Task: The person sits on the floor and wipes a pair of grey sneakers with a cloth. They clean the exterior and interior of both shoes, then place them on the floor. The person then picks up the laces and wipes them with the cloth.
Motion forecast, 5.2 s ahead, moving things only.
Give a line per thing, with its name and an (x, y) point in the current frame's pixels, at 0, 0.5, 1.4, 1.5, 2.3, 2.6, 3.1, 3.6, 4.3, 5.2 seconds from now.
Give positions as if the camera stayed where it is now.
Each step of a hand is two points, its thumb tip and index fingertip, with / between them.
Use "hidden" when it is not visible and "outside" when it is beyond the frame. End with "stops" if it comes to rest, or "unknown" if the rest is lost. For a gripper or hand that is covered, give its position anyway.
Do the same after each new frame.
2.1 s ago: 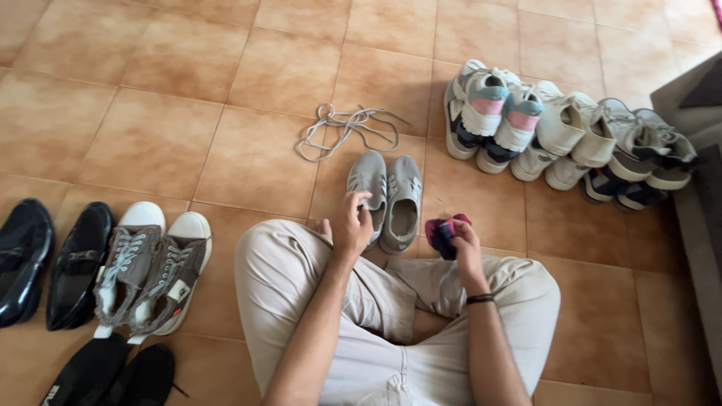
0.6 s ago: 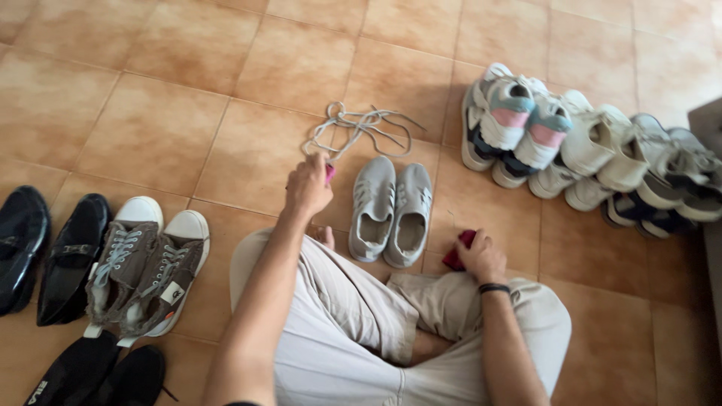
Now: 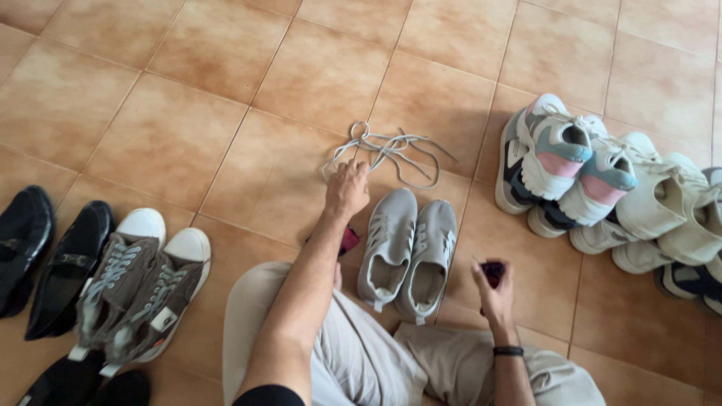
dark red and navy cloth: (492, 273) (475, 274) (482, 279) (485, 284) outside outside outside outside outside outside
grey shoelace: (369, 148) (373, 152) (385, 153) (386, 182) (403, 349) (399, 342) (431, 369) (429, 365) (423, 356) (429, 356)
left hand: (363, 183)/(364, 171) (421, 168)/(427, 164) (381, 187)/(391, 177) (355, 231)/(364, 226) outside outside outside outside outside outside
right hand: (477, 270)/(488, 265) (460, 280)/(482, 255) (498, 270)/(495, 258) (507, 275)/(501, 268) outside/(507, 395) outside/(489, 398) outside outside outside outside

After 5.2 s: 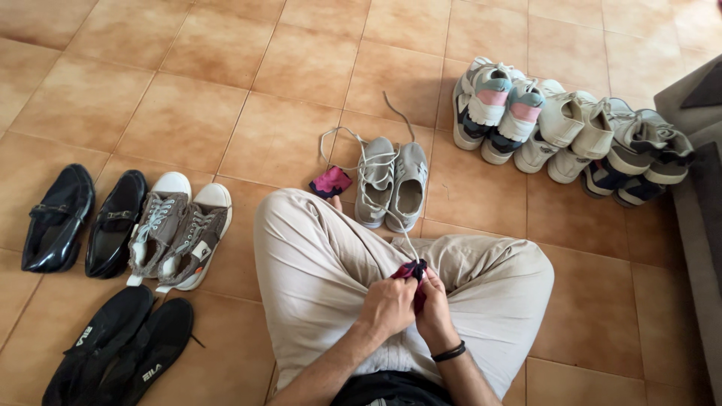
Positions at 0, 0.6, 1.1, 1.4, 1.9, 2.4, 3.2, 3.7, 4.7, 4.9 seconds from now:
dark red and navy cloth: (412, 275) (436, 272) (473, 253) (442, 256) (398, 197) (596, 21) (440, 212) (467, 208) (446, 248) (441, 256)
grey shoelace: (411, 248) (436, 273) (447, 281) (391, 288) (391, 227) (517, 30) (503, 189) (452, 264) (443, 254) (435, 271)
grey sneaker without laces: (376, 182) (376, 182) (376, 182) (376, 182) (376, 182) (397, 174) (409, 182) (429, 192) stops
grey sneaker without laces: (407, 187) (407, 187) (407, 187) (407, 187) (407, 187) (407, 187) (444, 190) (465, 187) (473, 190) (473, 190)
left hand: (411, 293)/(410, 292) (411, 317)/(406, 319) (352, 367)/(350, 362) (319, 317)/(314, 304) (371, 247)/(381, 252) (391, 179)/(389, 167) (397, 189)/(393, 174) (412, 213)/(415, 195) (430, 265)/(422, 258) (425, 291)/(418, 290)
right hand: (422, 274)/(412, 266) (449, 259)/(442, 256) (490, 240)/(482, 234) (463, 244)/(449, 238) (411, 179)/(402, 175) outside (446, 203)/(448, 200) (469, 205)/(473, 202) (462, 237)/(452, 229) (457, 240)/(448, 234)

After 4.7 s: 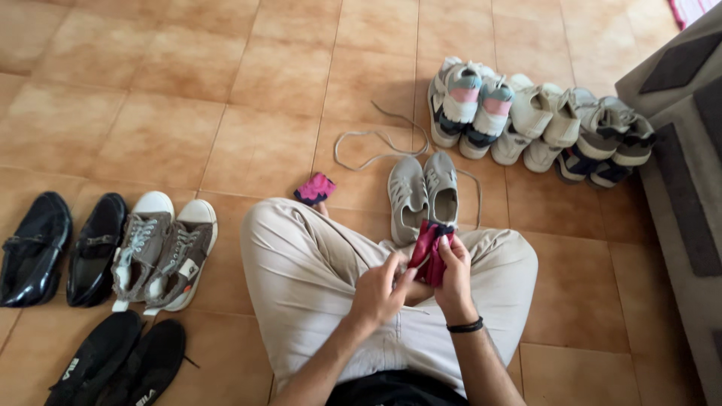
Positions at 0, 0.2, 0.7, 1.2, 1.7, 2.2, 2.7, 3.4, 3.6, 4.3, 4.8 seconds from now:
dark red and navy cloth: (429, 251) (424, 260) (429, 252) (481, 208) (447, 242) (457, 215) (484, 174) (491, 147) (498, 162) (468, 205) (453, 218)
grey shoelace: (426, 257) (420, 275) (428, 270) (439, 284) (444, 263) (442, 275) (437, 271) (438, 229) (460, 213) (459, 248) (449, 305)
left hand: (414, 270)/(406, 263) (411, 296)/(404, 296) (422, 287)/(421, 290) (389, 360)/(383, 361) (450, 281)/(443, 284) (425, 329)/(412, 334) (397, 354)/(386, 354) (385, 352)/(379, 337) (376, 328)/(369, 308) (440, 286)/(433, 288) (428, 252)/(420, 253)
right hand: (443, 239)/(433, 232) (438, 243)/(429, 238) (441, 238)/(436, 232) (494, 196)/(487, 194) (462, 230)/(456, 227) (469, 203)/(465, 201) (501, 160)/(496, 159) (509, 133)/(505, 132) (512, 151)/(511, 151) (484, 191)/(480, 189) (464, 208)/(460, 205)

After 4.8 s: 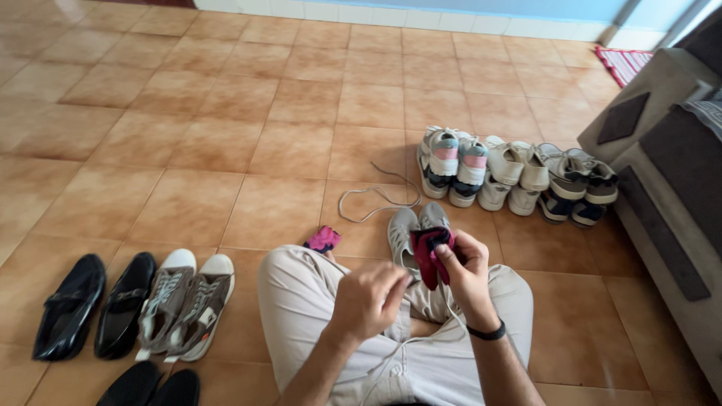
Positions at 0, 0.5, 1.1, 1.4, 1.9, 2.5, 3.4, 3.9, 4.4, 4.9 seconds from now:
dark red and navy cloth: (430, 254) (423, 296) (431, 305) (424, 313) (421, 317) (428, 323) (418, 330) (412, 344) stops
grey shoelace: (434, 333) (396, 360) (390, 379) (389, 370) (386, 374) (384, 377) (368, 390) (366, 394) stops
left hand: (407, 281)/(400, 283) (423, 275)/(419, 271) (426, 274)/(419, 277) (386, 258)/(382, 262) (417, 305)/(406, 297) (419, 303)/(406, 304) (406, 317)/(398, 306) (398, 315)/(391, 310) (395, 321)/(384, 321) (394, 322)/(386, 324)
right hand: (437, 244)/(434, 243) (423, 282)/(421, 280) (430, 287)/(427, 286) (427, 298)/(424, 300) (425, 303)/(414, 297) (421, 300)/(412, 299) (424, 301)/(407, 307) (413, 327)/(398, 307) (416, 318)/(403, 312) (407, 326)/(403, 311)

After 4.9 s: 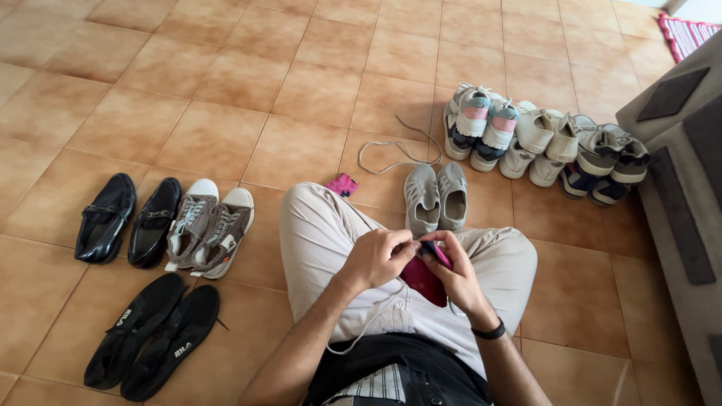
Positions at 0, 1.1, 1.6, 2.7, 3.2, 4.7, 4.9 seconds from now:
dark red and navy cloth: (425, 274) (415, 269) (432, 277) (453, 278) (522, 272) (468, 267) (506, 250)
grey shoelace: (381, 309) (380, 309) (381, 307) (435, 264) (402, 235) (340, 251) (339, 248)
left hand: (418, 245)/(408, 248) (417, 237)/(407, 248) (392, 226)/(394, 230) (433, 263)/(422, 261) (290, 206)/(286, 209) (443, 257)/(445, 251) (423, 241)/(428, 243)
right hand: (426, 255)/(424, 242) (418, 255)/(409, 249) (432, 263)/(432, 274) (439, 267)/(446, 273) (513, 257)/(525, 270) (471, 263)/(468, 256) (526, 231)/(511, 236)

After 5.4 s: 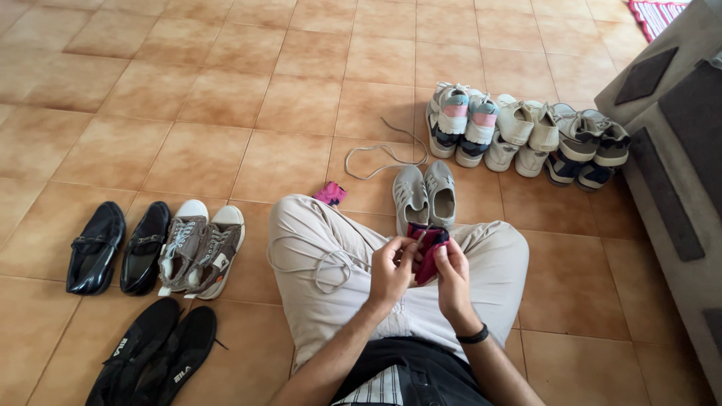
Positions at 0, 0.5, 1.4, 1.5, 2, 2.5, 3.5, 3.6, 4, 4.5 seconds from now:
dark red and navy cloth: (428, 250) (427, 258) (429, 273) (438, 280) (466, 279) (458, 280) (478, 270) (504, 265) (527, 259) (425, 273)
grey shoelace: (327, 265) (329, 268) (329, 262) (404, 242) (379, 241) (425, 269) (435, 254) (423, 239) (357, 250) (344, 251)
left hand: (415, 245)/(419, 248) (419, 266)/(415, 268) (413, 233)/(403, 238) (385, 211)/(383, 221) (290, 215)/(284, 197) (412, 261)/(410, 260) (407, 258)/(414, 256) (373, 236)/(372, 224) (350, 236)/(353, 241) (402, 257)/(413, 253)
right hand: (440, 248)/(429, 238) (434, 251)/(424, 248) (429, 261)/(427, 272) (435, 266)/(436, 277) (461, 270)/(469, 276) (452, 273)/(457, 274) (470, 263)/(474, 266) (498, 259)/(504, 265) (536, 249)/(526, 253) (438, 256)/(426, 255)

